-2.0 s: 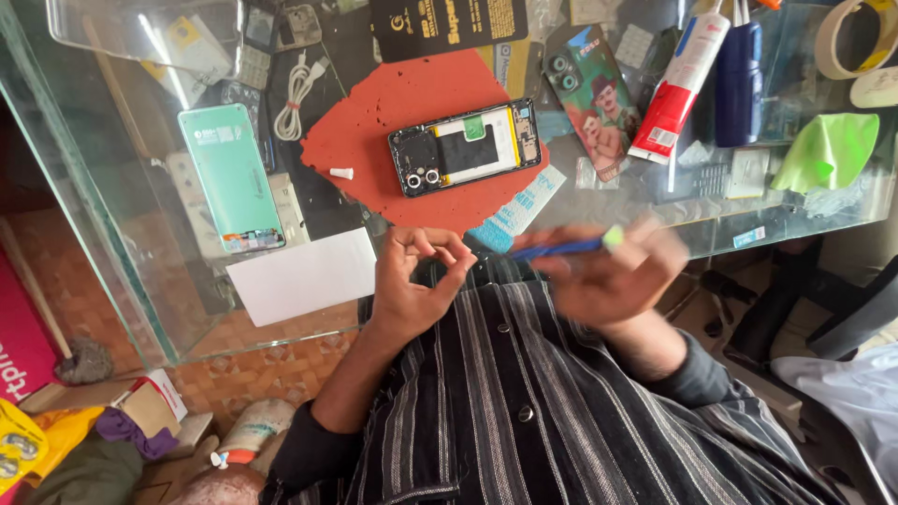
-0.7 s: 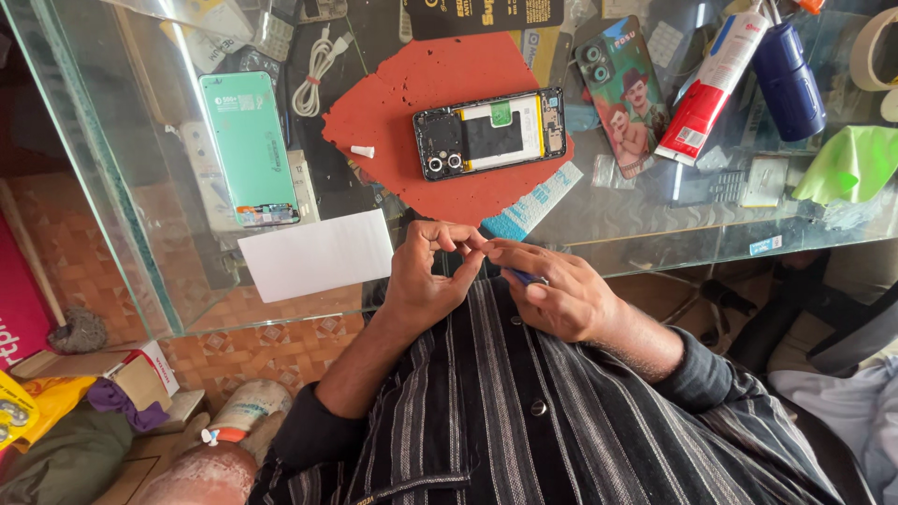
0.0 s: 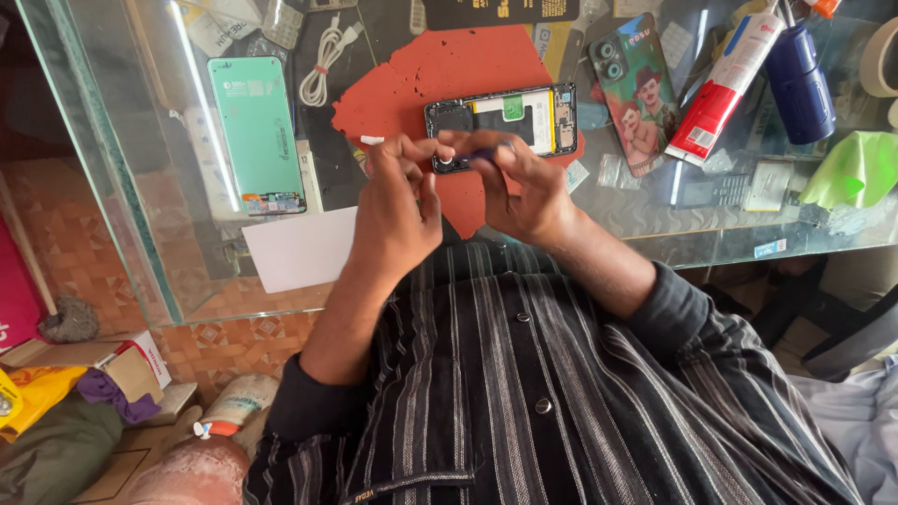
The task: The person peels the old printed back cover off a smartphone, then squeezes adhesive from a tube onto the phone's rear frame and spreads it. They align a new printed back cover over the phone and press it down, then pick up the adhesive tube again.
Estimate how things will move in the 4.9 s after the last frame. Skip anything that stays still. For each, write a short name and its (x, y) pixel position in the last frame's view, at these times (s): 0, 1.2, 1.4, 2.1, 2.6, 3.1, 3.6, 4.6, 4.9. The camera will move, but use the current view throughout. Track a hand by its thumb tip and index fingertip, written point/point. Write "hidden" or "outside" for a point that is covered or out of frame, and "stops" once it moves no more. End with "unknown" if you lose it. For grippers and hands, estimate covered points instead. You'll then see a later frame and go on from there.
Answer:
red and white adhesive tube: (724, 88) (724, 88) (724, 88) (724, 88) (724, 88) (724, 88) (724, 88) (455, 200) (297, 238)
thin blue screwdriver: (480, 154) (469, 162) (469, 160) (463, 158) (467, 163) (454, 158) (861, 39) (861, 71) (861, 71)
left hand: (432, 180)/(412, 156) (420, 183)/(402, 156) (415, 173)/(382, 143) (460, 173)/(396, 109) (455, 172)/(397, 110) (443, 168)/(387, 107) (433, 171)/(384, 112) (484, 222)/(479, 208) (358, 230)/(335, 218)
right hand: (477, 165)/(497, 156) (462, 180)/(486, 156) (462, 166)/(482, 141) (463, 173)/(486, 145) (456, 168)/(474, 146) (444, 168)/(445, 141) (853, 66)/(865, 39) (747, 85)/(767, 67) (558, 150)/(553, 124)

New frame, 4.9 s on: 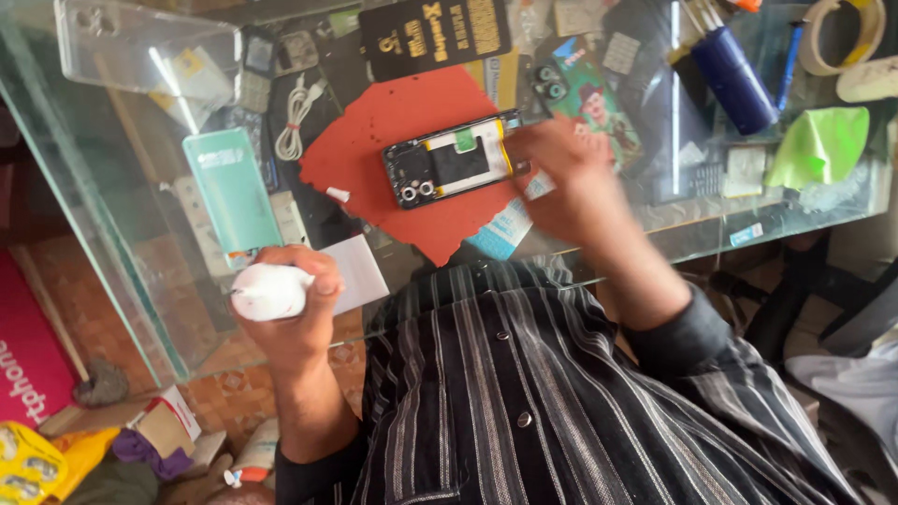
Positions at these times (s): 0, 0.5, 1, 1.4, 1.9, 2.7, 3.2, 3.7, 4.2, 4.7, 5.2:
printed phone back cover: (589, 101) (589, 101) (589, 101) (589, 101) (589, 101) (589, 101) (578, 96) (598, 88) (466, 143) (458, 164) (460, 164)
red and white adhesive tube: (274, 292) (337, 302) (408, 296) (408, 295) (419, 289) (801, 78) (778, 50) stops
small white tube cap: (338, 194) (391, 234) (457, 284) (456, 284) (456, 281) hidden hidden hidden hidden hidden hidden
left hand: (340, 272)/(318, 264) (380, 265)/(353, 282) (446, 263)/(410, 277) (446, 261)/(411, 278) (436, 257)/(409, 268) (447, 234)/(371, 185) (425, 227)/(355, 167) (430, 207)/(370, 149) stops
right hand: (524, 170)/(514, 147) (367, 213)/(343, 191) (471, 275)/(465, 266) (471, 275)/(464, 265) (451, 270)/(484, 273) (752, 109)/(711, 119) (549, 107)/(605, 47) (593, 89)/(618, 60) (490, 186)/(476, 118) (476, 197)/(448, 165) (476, 193)/(449, 168)

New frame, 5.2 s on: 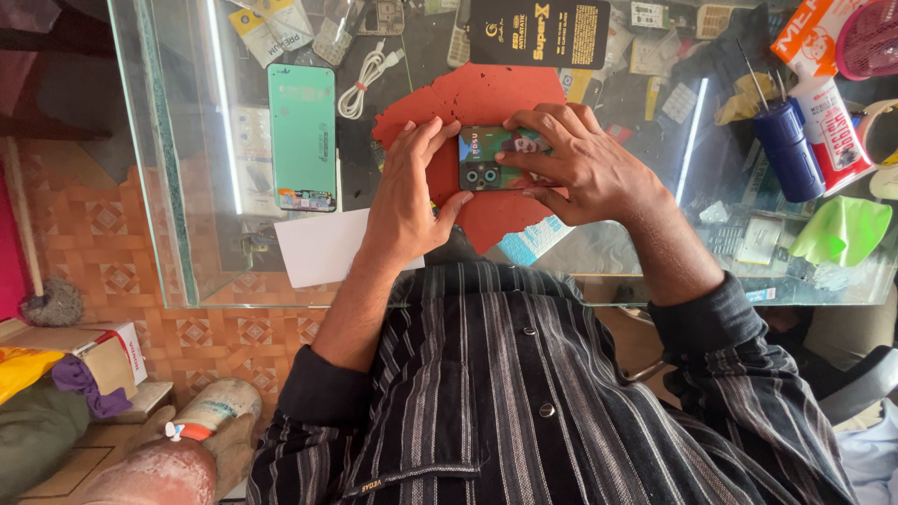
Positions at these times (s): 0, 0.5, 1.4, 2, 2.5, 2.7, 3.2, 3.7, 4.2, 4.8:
black smartphone: (526, 159) (523, 158) (518, 157) (522, 150) (526, 142) (530, 177) (476, 145) (480, 138) stops
printed phone back cover: (523, 159) (520, 157) (526, 153) (529, 139) (531, 131) hidden hidden hidden hidden hidden
red and white adhesive tube: (832, 133) (832, 133) (832, 133) (832, 133) (832, 133) (832, 133) (832, 133) (868, 127) (576, 236) (567, 266)
small white tube cap: hidden hidden hidden hidden hidden hidden hidden hidden (495, 216) (480, 238)
thick blue cylindrical rotary tool: (790, 150) (790, 150) (790, 150) (790, 150) (790, 150) (790, 150) (814, 118) (841, 146) stops
left hand: (471, 194)/(436, 120) (467, 194)/(469, 154) (469, 186)/(505, 159) (486, 176)/(495, 131) (478, 148)/(491, 129) (490, 190)/(482, 180) (492, 146)/(483, 124) (496, 142)/(453, 98) (483, 222)/(508, 193) (484, 229)/(473, 239)
right hand: (519, 193)/(501, 162) (515, 192)/(498, 163) (574, 179)/(576, 143) (567, 168)/(540, 141) (561, 160)/(559, 131) (552, 171)/(561, 147) (781, 112)/(810, 83) (832, 151)/(881, 113) (588, 240)/(591, 222) (570, 289)/(573, 248)

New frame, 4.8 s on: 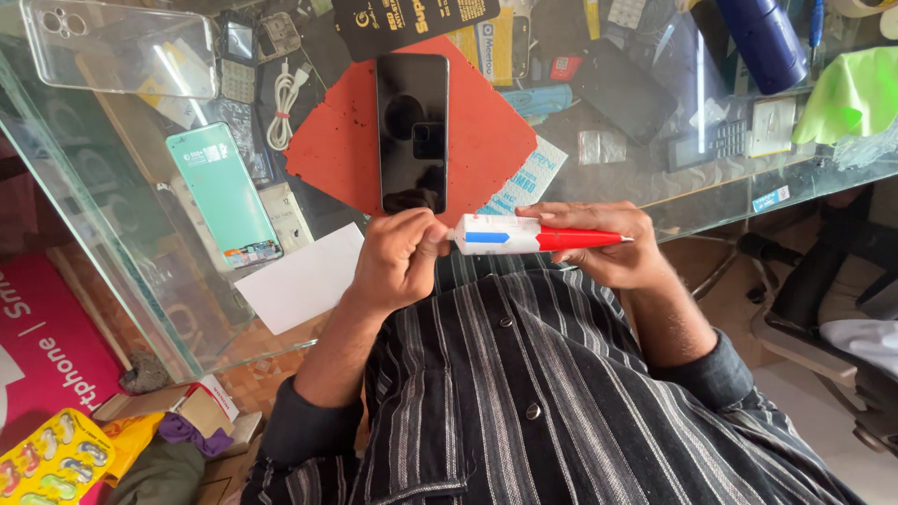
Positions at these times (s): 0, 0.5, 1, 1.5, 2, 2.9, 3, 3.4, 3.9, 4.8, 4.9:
red and white adhesive tube: (540, 236) (534, 193) (525, 198) (523, 197) (521, 199) (520, 207) stops
small white tube cap: (443, 234) (410, 184) (439, 209) stops
left hand: (443, 224)/(437, 238) (401, 165)/(401, 183) (440, 194)/(424, 206) stops
right hand: (553, 257)/(543, 215) (540, 225)/(550, 179) (536, 221)/(545, 182) (532, 220)/(543, 184) (529, 223)/(540, 186) (528, 229)/(539, 194) stops

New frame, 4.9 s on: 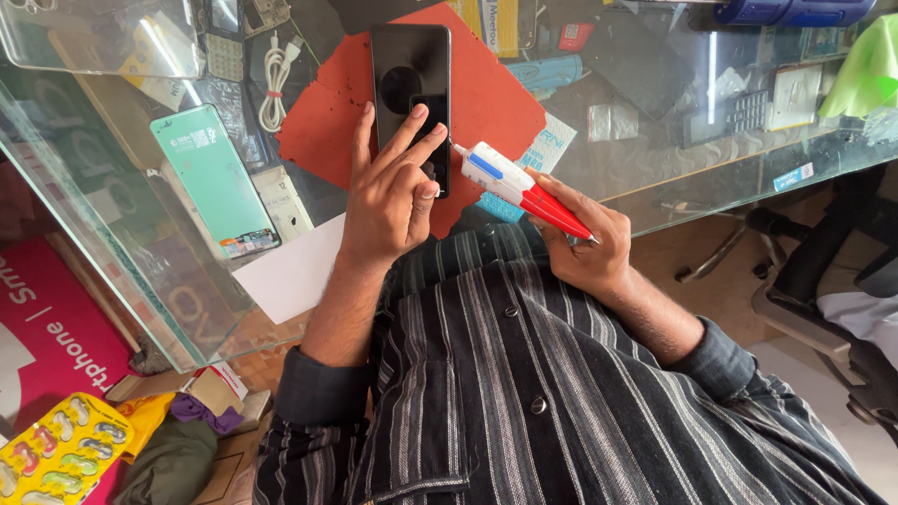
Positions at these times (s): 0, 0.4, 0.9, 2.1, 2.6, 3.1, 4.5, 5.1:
red and white adhesive tube: (525, 191) (609, 124) (654, 39) (668, 47) (668, 47) (668, 47) (528, 186) (519, 185)
small white tube cap: (435, 188) (412, 173) hidden hidden hidden hidden hidden hidden
left hand: (434, 176)/(422, 191) (399, 158)/(400, 168) (457, 178)/(375, 149) (444, 177)/(378, 151) (445, 177)/(377, 148) (456, 171)/(377, 150) (446, 166)/(368, 140) (446, 165)/(368, 137)
right hand: (532, 213)/(545, 175) (613, 158)/(648, 115) (607, 112)/(633, 53) (483, 183)/(443, 135) (497, 173)/(465, 115) (522, 165)/(497, 139) (541, 216)/(534, 164) (534, 220)/(526, 165)

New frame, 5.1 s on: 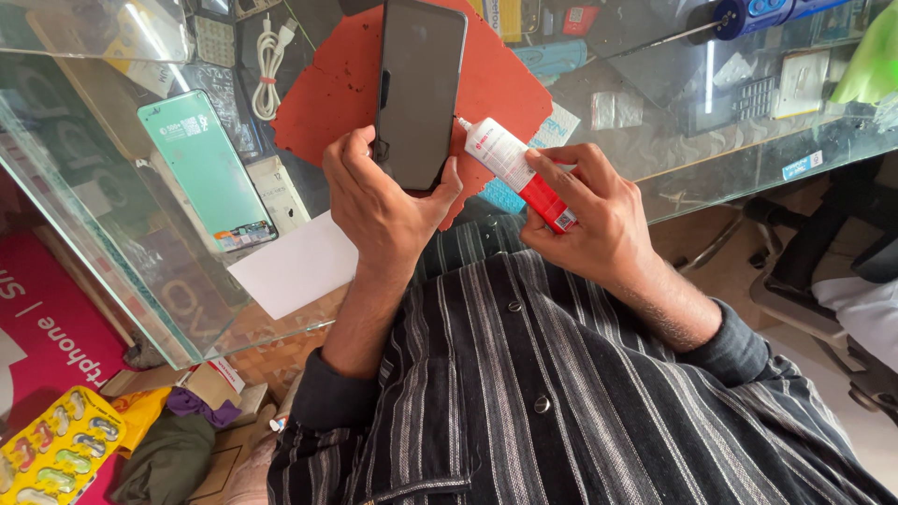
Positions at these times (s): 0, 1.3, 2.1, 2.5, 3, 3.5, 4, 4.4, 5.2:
red and white adhesive tube: (522, 174) (561, 151) (624, 67) (624, 67) (624, 67) (624, 67) (624, 67) (624, 67) (613, 55)
right hand: (536, 210)/(530, 154) (570, 189)/(578, 130) (488, 181)/(463, 108) (492, 179)/(467, 114) (491, 179)/(464, 122) (488, 178)/(462, 116) (509, 163)/(493, 102) (610, 104)/(668, 25) (608, 95)/(646, 34)

